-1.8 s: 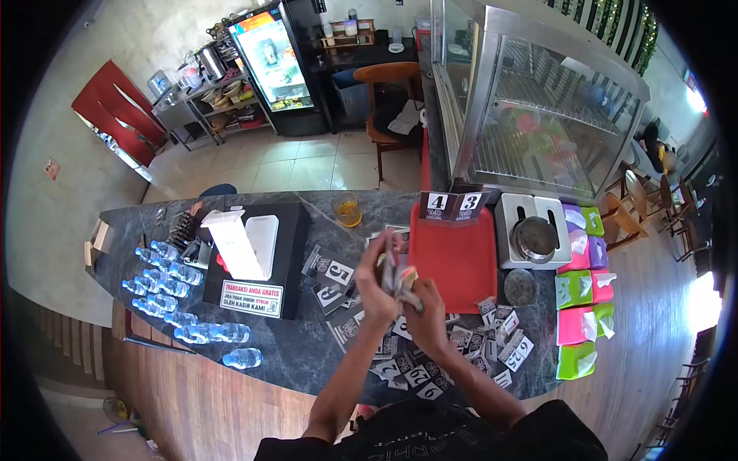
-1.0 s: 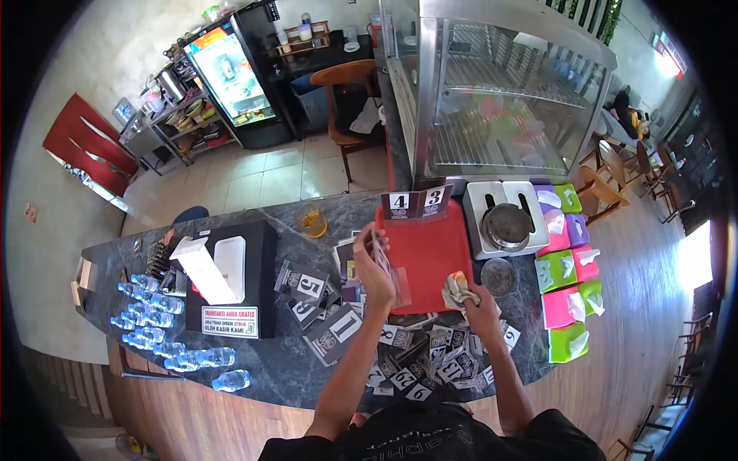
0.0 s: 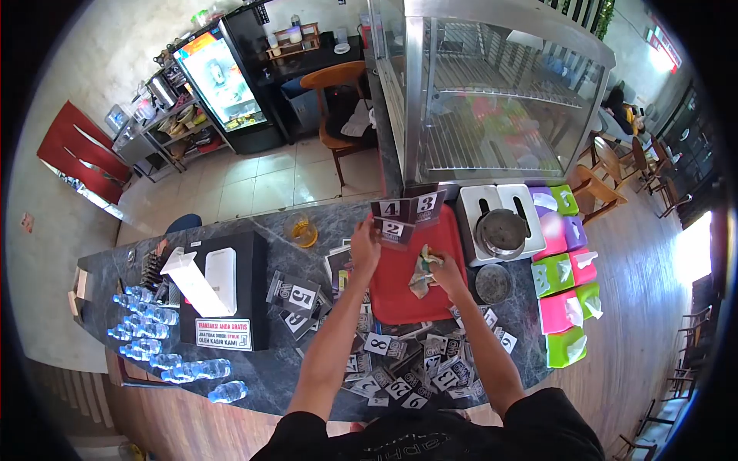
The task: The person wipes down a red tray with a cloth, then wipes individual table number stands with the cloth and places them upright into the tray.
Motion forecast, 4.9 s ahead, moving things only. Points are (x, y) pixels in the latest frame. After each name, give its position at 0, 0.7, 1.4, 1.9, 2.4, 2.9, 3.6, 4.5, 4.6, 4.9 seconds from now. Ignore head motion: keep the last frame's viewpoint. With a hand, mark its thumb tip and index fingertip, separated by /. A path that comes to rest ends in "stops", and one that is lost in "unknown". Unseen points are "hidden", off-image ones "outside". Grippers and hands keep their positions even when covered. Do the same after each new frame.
patterned cloth: (423, 272) (403, 315) (380, 318) (291, 296) (272, 330) (308, 373) (323, 321) (299, 373) (309, 386) (381, 333)
table number stand 5: (299, 296) (299, 296) (288, 283) (301, 325) (302, 342) (291, 322) (321, 340) (288, 337) (287, 340) (296, 354)
left hand: (374, 230)/(372, 223) (354, 283)/(354, 271) (276, 281)/(274, 271) (286, 306)/(297, 292) (273, 336)/(289, 312) (269, 333)/(269, 317) (324, 339)/(326, 315) (251, 334)/(307, 301) (245, 330)/(295, 295) (253, 346)/(302, 303)
right hand: (429, 264)/(429, 253) (416, 306)/(406, 296) (393, 311)/(384, 301) (310, 315)/(282, 289) (297, 342)/(273, 330) (337, 385)/(307, 374) (339, 345)/(319, 308) (339, 387)/(295, 372) (349, 394)/(305, 383) (397, 352)/(374, 347)

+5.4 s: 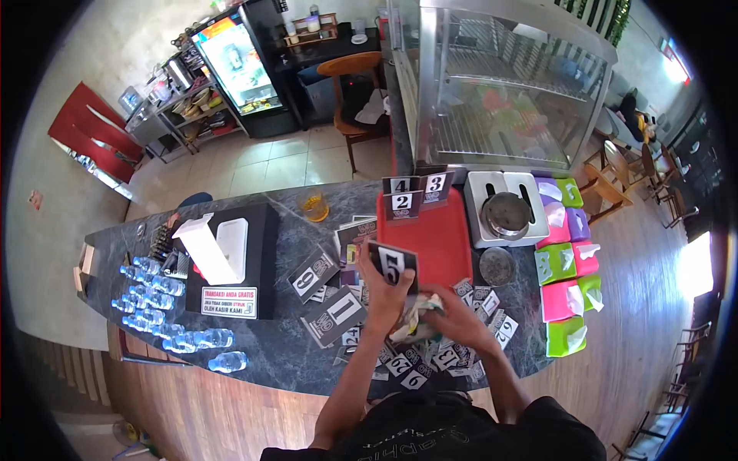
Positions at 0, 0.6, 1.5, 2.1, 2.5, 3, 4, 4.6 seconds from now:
patterned cloth: (419, 317) (438, 224) (356, 254) (268, 307) (298, 355) (310, 347) (286, 338) (291, 323)
table number stand 5: (392, 266) (435, 199) (435, 192) stops
table number stand 6: (309, 278) (309, 278) (292, 278) (283, 306) (261, 319) (258, 328) (282, 331) (317, 357)
left hand: (412, 271)/(370, 243) (361, 282)/(362, 269) (286, 269)/(286, 257) (243, 309)/(281, 282) (231, 312)/(259, 293) (221, 322)/(250, 299) (246, 319)/(294, 297) (269, 310)/(304, 295)
right hand: (421, 315)/(418, 290) (447, 212)/(452, 196) (369, 248)/(366, 226) (291, 315)/(268, 299) (320, 363)/(298, 356) (331, 358)/(306, 344) (309, 356)/(285, 339) (314, 338)/(292, 319)

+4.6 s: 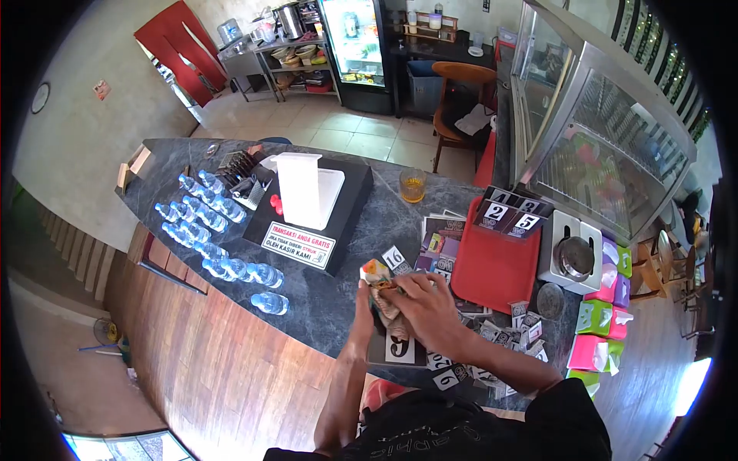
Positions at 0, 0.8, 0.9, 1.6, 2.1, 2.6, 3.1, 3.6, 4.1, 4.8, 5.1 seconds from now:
patterned cloth: (383, 296) (405, 255) (394, 283) (457, 319) (497, 345) (506, 339) (484, 334) (453, 299) (441, 276) (399, 327) (426, 281)
table number stand 6: (399, 334) (403, 303) (386, 302) (420, 289) (498, 278) (493, 236) (498, 230) stops
table number stand 1: (414, 289) (414, 289) (414, 289) (414, 289) (421, 292) (425, 294) (428, 295) (440, 288) (456, 345) (398, 318) (393, 323)
left hand: (358, 279)/(395, 276) (416, 312)/(396, 288) (417, 318)/(396, 291) (411, 306)/(393, 277) (485, 258)/(500, 265) (476, 225)/(496, 245) (398, 300)/(389, 280) (385, 292)/(392, 298) (381, 313)/(400, 314) (348, 313)/(355, 313) (381, 319)/(357, 303)
right hand: (399, 316)/(386, 293) (432, 293)/(418, 273) (417, 306)/(402, 291) (465, 327)/(466, 320) (512, 339)/(507, 335) (515, 343)/(511, 339) (495, 332)/(490, 326) (462, 307)/(458, 291) (430, 321)/(425, 294) (409, 334)/(399, 319) (420, 300)/(414, 289)

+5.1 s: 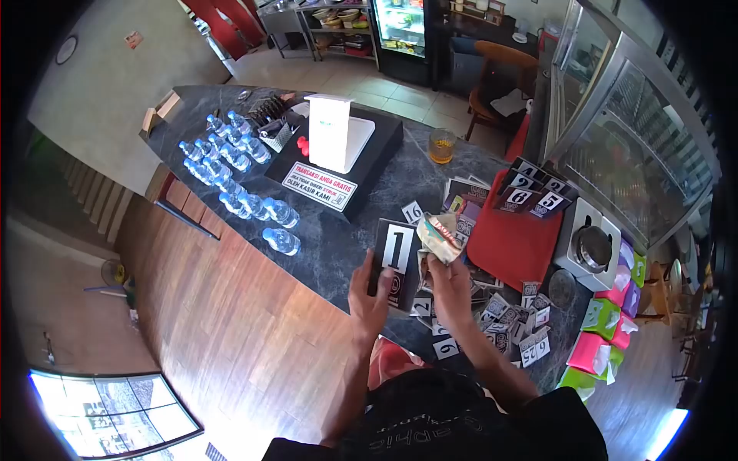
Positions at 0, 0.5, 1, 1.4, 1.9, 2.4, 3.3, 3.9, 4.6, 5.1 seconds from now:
patterned cloth: (441, 237) (382, 243) (368, 324) (410, 296) (480, 328) (528, 332) (518, 319) (507, 273) (468, 256) (477, 290)
table number stand 1: (397, 256) (395, 289) (383, 244) (382, 242) (497, 230) (545, 236) (546, 230) (551, 225) stops
small table number stand 11: hidden hidden hidden hidden hidden (457, 246) (457, 246) (471, 219) (452, 259) (450, 261)
left hand: (388, 271)/(366, 252) (365, 289)/(398, 270) (351, 257)/(398, 233) (333, 257)/(388, 228) (493, 273)/(470, 228) (555, 261)/(518, 230) (513, 241)/(514, 228) (450, 205)/(450, 199) (446, 254)/(445, 249) (410, 242)/(408, 247)
right hand: (431, 257)/(426, 244) (404, 268)/(389, 244) (392, 331)/(381, 317) (423, 310)/(421, 294) (492, 330)/(484, 322) (537, 336)/(532, 327) (527, 321)/(520, 312) (516, 282)/(511, 272) (468, 277)/(464, 254) (503, 275)/(489, 263)

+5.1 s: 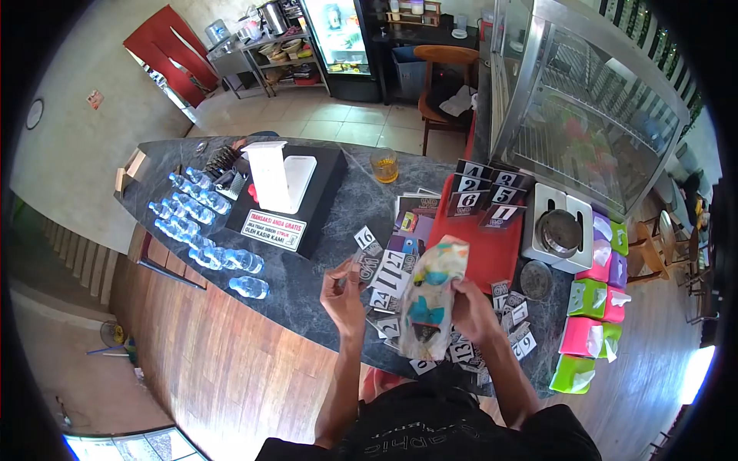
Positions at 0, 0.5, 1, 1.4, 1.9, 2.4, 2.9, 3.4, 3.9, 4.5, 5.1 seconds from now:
patterned cloth: (431, 300) (421, 309) (429, 305) (424, 312) (480, 344) (483, 334) (481, 330) (453, 306) (408, 307) (403, 301) (393, 289)
small table number stand 11: (389, 280) (398, 291) (410, 291) (402, 292) (453, 232) (459, 215) stops
small table number stand 16: (366, 240) (366, 240) (366, 240) (366, 240) (366, 240) (366, 240) (366, 240) (362, 236) (384, 281) (390, 273) (402, 277)
left hand: (352, 267)/(352, 271) (365, 280)/(364, 283) (405, 312)/(399, 284) (398, 301)/(391, 298) (447, 237)/(442, 235) (447, 221)/(448, 218) (433, 221)/(436, 209) (356, 260)/(355, 256) (384, 298)/(396, 292) (394, 287)/(392, 284) (402, 311)/(404, 291)
right hand: (455, 279)/(440, 270) (429, 303)/(425, 288) (428, 295)/(428, 291) (435, 304)/(436, 293) (495, 327)/(493, 323) (497, 316)/(492, 315) (497, 314)/(492, 309) (478, 294)/(462, 281) (424, 315)/(415, 303) (420, 320)/(410, 309) (422, 317)/(402, 296)

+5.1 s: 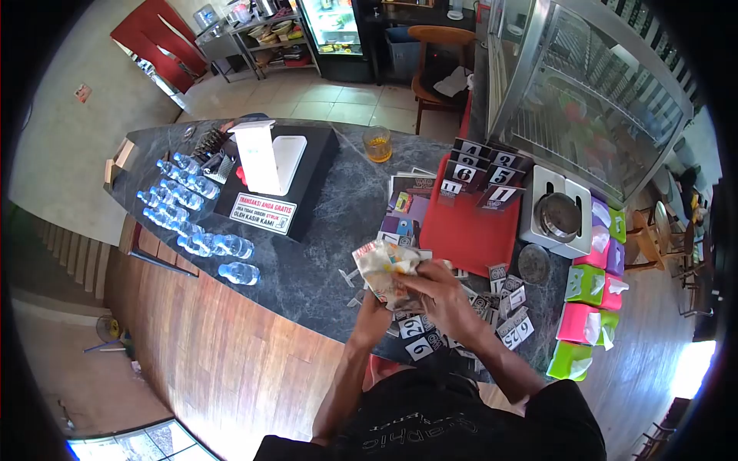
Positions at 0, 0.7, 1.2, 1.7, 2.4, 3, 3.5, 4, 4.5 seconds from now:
patterned cloth: (387, 272) (430, 283) (542, 268) (523, 294) (515, 294) (484, 257) (474, 248) (467, 257) (426, 256)
small table number stand 16: (397, 260) (414, 266) (469, 237) (471, 206) (474, 196) stops
small table number stand 27: (390, 240) (390, 240) (390, 240) (390, 240) (390, 240) (390, 240) (390, 240) (392, 232) (410, 238)
left hand: (396, 295)/(399, 274) (409, 286)/(404, 269) (457, 249)/(449, 240) (454, 216)/(456, 212) (454, 207)/(452, 199) (448, 233)/(448, 229) (380, 250)/(376, 240) (390, 235)/(382, 232) (409, 268)/(400, 268)
right hand: (418, 302)/(397, 281) (435, 273)/(424, 268) (557, 279)/(548, 262) (534, 305)/(524, 292) (527, 300)/(517, 287) (487, 240)/(478, 240) (483, 234)/(472, 230) (483, 253)/(472, 245) (426, 253)/(430, 244)

